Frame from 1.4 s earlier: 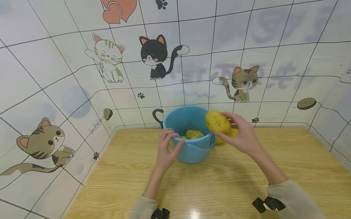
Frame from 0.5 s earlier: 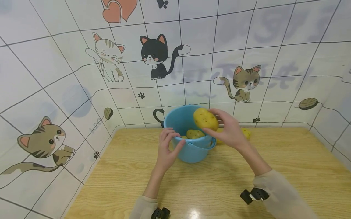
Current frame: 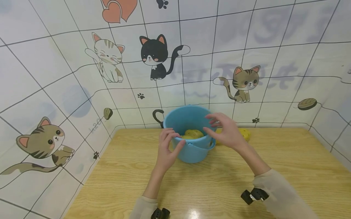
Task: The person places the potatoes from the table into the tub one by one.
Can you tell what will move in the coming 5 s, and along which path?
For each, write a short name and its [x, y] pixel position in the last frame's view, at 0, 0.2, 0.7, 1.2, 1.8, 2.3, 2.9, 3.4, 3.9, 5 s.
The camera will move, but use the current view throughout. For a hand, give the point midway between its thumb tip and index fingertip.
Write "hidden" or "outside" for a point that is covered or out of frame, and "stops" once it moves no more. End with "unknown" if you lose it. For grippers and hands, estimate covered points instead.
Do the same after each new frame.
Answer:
yellow potato: [244, 134] [244, 134] [244, 134] [244, 134] [244, 134] [244, 134] [244, 134] [237, 137] [237, 137] [241, 135]
right hand: [207, 124] [209, 125] [215, 124] [222, 122] [232, 123] [237, 125] [240, 128] [239, 133] [241, 136] [243, 135]

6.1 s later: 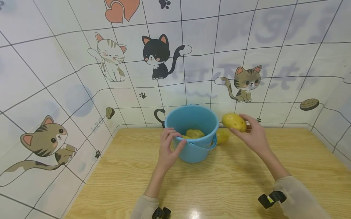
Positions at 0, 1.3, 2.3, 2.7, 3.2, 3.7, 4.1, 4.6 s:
yellow potato: [234, 122] [213, 118] [202, 130] stops
right hand: [237, 122] [217, 119] [206, 122] [211, 119] [220, 116] [227, 119] [228, 124] [225, 130]

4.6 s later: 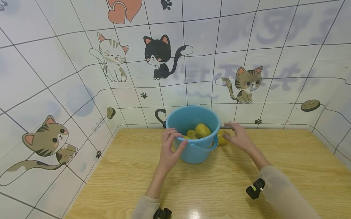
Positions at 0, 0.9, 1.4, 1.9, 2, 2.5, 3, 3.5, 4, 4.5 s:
yellow potato: [223, 138] [223, 136] [223, 138] [226, 137] [227, 136] [229, 129] [231, 122] [229, 115] [223, 114] [209, 119]
right hand: [226, 130] [222, 136] [222, 137] [227, 136] [228, 136] [232, 129] [235, 122] [235, 116] [228, 115] [215, 120]

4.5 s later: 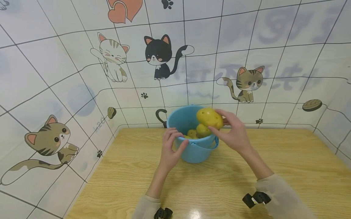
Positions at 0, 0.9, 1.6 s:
yellow potato: [210, 119] [203, 130] [203, 130]
right hand: [215, 120] [209, 125] [212, 128]

